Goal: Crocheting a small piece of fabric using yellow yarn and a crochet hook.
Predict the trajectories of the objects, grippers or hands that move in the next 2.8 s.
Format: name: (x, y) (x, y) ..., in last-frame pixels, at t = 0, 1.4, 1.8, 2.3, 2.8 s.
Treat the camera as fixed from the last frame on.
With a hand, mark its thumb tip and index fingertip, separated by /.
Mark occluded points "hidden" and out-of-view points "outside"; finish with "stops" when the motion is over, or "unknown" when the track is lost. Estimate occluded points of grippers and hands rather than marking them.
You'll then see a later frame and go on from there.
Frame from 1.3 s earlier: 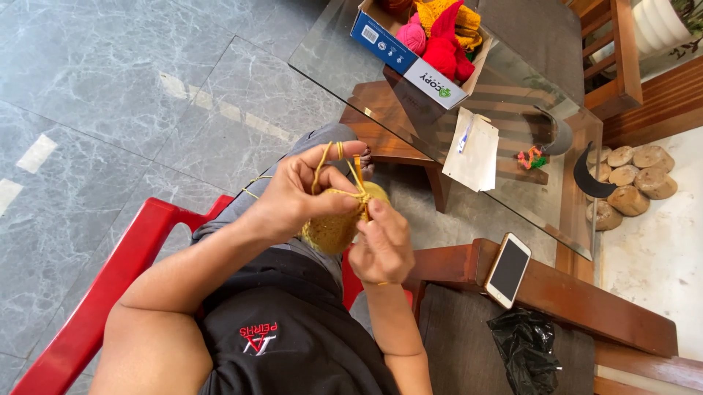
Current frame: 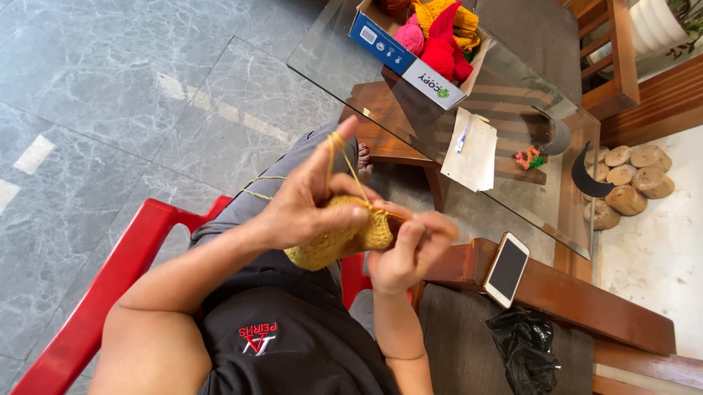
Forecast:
orange crochet hook: (406, 218) (417, 231) (373, 222) (404, 245) (401, 213)
yellow crocheted fabric piece: (338, 237) (325, 231) (326, 235) (310, 236) (331, 231)
left hand: (359, 218)/(355, 122) (352, 207)/(352, 126) (357, 215)/(359, 134) (326, 216)/(363, 163) (357, 213)/(368, 147)
right hand: (413, 222)/(419, 223) (417, 235)/(427, 231) (371, 233)/(373, 230) (408, 252)/(407, 246) (408, 216)/(413, 214)

